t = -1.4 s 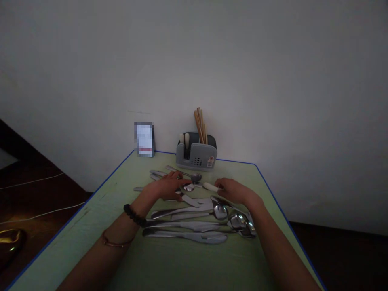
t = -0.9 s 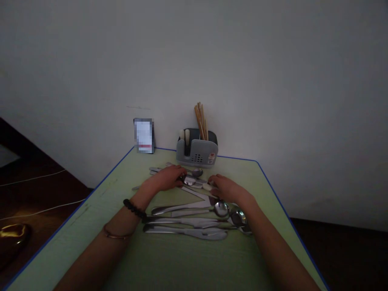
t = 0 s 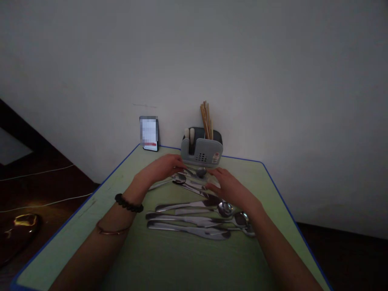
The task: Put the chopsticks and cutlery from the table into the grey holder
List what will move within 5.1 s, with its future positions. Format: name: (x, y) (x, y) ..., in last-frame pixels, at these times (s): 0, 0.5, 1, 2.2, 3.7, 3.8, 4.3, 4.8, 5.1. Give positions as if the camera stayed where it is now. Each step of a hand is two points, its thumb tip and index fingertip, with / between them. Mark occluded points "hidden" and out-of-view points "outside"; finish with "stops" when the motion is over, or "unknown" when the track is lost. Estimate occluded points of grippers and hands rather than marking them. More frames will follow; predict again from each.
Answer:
white-handled utensil: (211, 182) (212, 180) (210, 181) (213, 155) (194, 137) (194, 138) (199, 135) stops
oval steel spoon: hidden hidden hidden (245, 208) (245, 208) (245, 208) (249, 211) (253, 213) (246, 203)
round steel soup spoon: (169, 181) (169, 181) (169, 181) hidden hidden hidden hidden (176, 181) (189, 190)
left hand: (183, 169)/(187, 171) (164, 166)/(166, 167) (176, 172)/(178, 170) (192, 164)/(188, 171) (180, 178)/(184, 169) (180, 178)/(184, 170) (174, 181)/(176, 170) (176, 182)/(175, 183) (189, 193)/(188, 189)
right hand: (207, 184)/(205, 173) (222, 187)/(217, 178) (223, 190)/(216, 183) (215, 152)/(215, 150) (188, 131)/(189, 128) (190, 127)/(191, 129) (205, 163)/(206, 161) (213, 223)/(218, 193) (211, 207)/(211, 187)

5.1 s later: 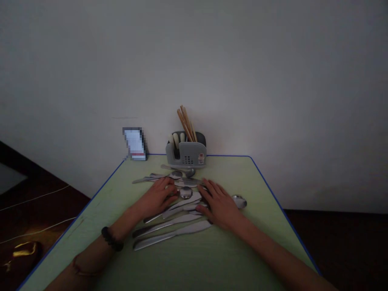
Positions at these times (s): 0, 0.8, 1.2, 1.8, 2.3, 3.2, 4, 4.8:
slim steel spoon: (180, 170) (180, 170) (180, 170) (180, 168) (193, 173) (203, 172) stops
oval steel spoon: (232, 199) (224, 194) (226, 195) (227, 195) (227, 195) (227, 195) hidden hidden
large steel table knife: (173, 234) (174, 244) stops
steel table knife: (175, 207) (174, 214) (171, 211) (169, 213) stops
left hand: (177, 197)/(177, 193) (175, 216)/(181, 191) (175, 211)/(182, 190) (167, 188)/(170, 176) (161, 179)/(164, 178) (182, 192)/(189, 187) (181, 192)/(187, 184) (173, 190)/(181, 184)
right hand: (198, 208)/(198, 188) (201, 225)/(195, 203) (196, 204)/(197, 185) (185, 189)/(186, 177) (206, 184)/(203, 178) (216, 174)/(213, 169) (204, 187)/(198, 182) (202, 204)/(193, 202)

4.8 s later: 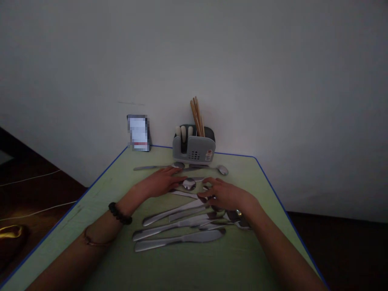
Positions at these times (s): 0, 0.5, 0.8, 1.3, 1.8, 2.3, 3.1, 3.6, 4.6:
small round steel spoon: hidden hidden hidden hidden (213, 200) (216, 199) (212, 196) (215, 197) (210, 157)
large steel table knife: (181, 239) (181, 239) (181, 239) (181, 239) (181, 239) (182, 242) (183, 228) stops
steel table knife: (176, 226) (176, 226) (176, 226) (176, 226) hidden hidden (186, 213) (177, 212) (177, 212)
left hand: (177, 184)/(186, 179) (172, 188)/(182, 180) (168, 189)/(169, 187) (168, 191)/(166, 190) (181, 233)/(185, 209) (184, 245)/(192, 204) (179, 213)/(182, 205) (180, 194)/(175, 198) (186, 172)/(189, 167)
right hand: (208, 201)/(199, 198) (209, 197)/(202, 190) (213, 197)/(205, 190) (219, 202)/(214, 192) (222, 199)/(218, 196) (228, 200)/(223, 198) (223, 205)/(218, 198) (221, 190)/(221, 190) (203, 158)/(202, 159)

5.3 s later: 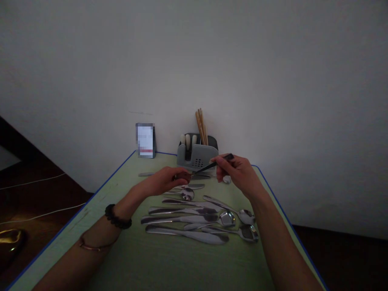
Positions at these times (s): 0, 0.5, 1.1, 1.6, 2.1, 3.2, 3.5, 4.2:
small round steel spoon: (209, 167) (202, 169) (201, 168) (199, 166) (198, 167) (191, 170) (186, 169) (183, 172)
left hand: (188, 182)/(190, 180) (189, 178)/(186, 185) (186, 178)/(178, 183) (184, 177)/(180, 183) (151, 135)/(138, 122) (152, 153)/(143, 144) stops
right hand: (216, 158)/(212, 162) (214, 159)/(208, 163) (210, 160)/(206, 163) (207, 158)/(205, 161) (207, 157)/(206, 161) (198, 160)/(199, 170) (194, 160)/(195, 171) (190, 163)/(190, 171)

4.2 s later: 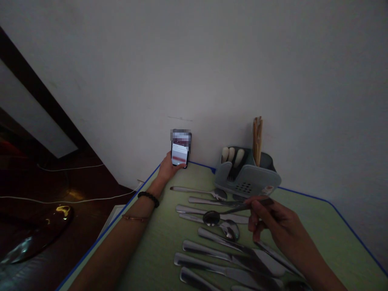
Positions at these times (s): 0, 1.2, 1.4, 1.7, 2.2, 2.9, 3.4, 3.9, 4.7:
small round steel spoon: (236, 209) (236, 215) (240, 218) (243, 219) (236, 221) (232, 218) (285, 179) (238, 160) (226, 154)
left hand: (184, 164)/(175, 152) (183, 160)/(175, 150) (183, 153)/(169, 139) (184, 149)/(175, 135) (183, 162)/(172, 146) (180, 156)/(173, 147) (182, 170)/(180, 166) (195, 183)/(196, 183) (197, 189)/(197, 190)
right hand: (252, 202)/(245, 208) (250, 206)/(242, 209) (256, 209)/(246, 212) (261, 211)/(250, 213) (250, 210)/(242, 214) (248, 208)/(239, 210) (322, 170)/(294, 174) (235, 146)/(238, 155) (238, 157)/(234, 148)

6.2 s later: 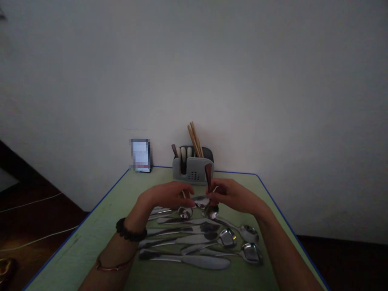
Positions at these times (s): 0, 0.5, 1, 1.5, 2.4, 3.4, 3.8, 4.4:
slim steel spoon: (210, 192) (201, 184) (204, 176) (207, 163) (184, 151) (185, 158) (185, 158) hidden
oval steel spoon: (235, 226) (235, 226) (235, 226) (235, 226) (235, 226) (212, 217) (203, 182) (183, 152)
left hand: (193, 204)/(194, 198) (191, 198)/(181, 204) (194, 189)/(191, 194) (183, 180)/(182, 183) (180, 180)/(171, 160) (178, 206)/(177, 197) (200, 201)/(203, 200) (159, 212)/(164, 204)
right hand: (209, 195)/(209, 195) (213, 174)/(217, 188) (222, 163)/(219, 170) (229, 156)/(224, 156) (184, 139)/(182, 138) (213, 217)/(209, 215) (207, 180)/(207, 181) (187, 143)/(184, 132)

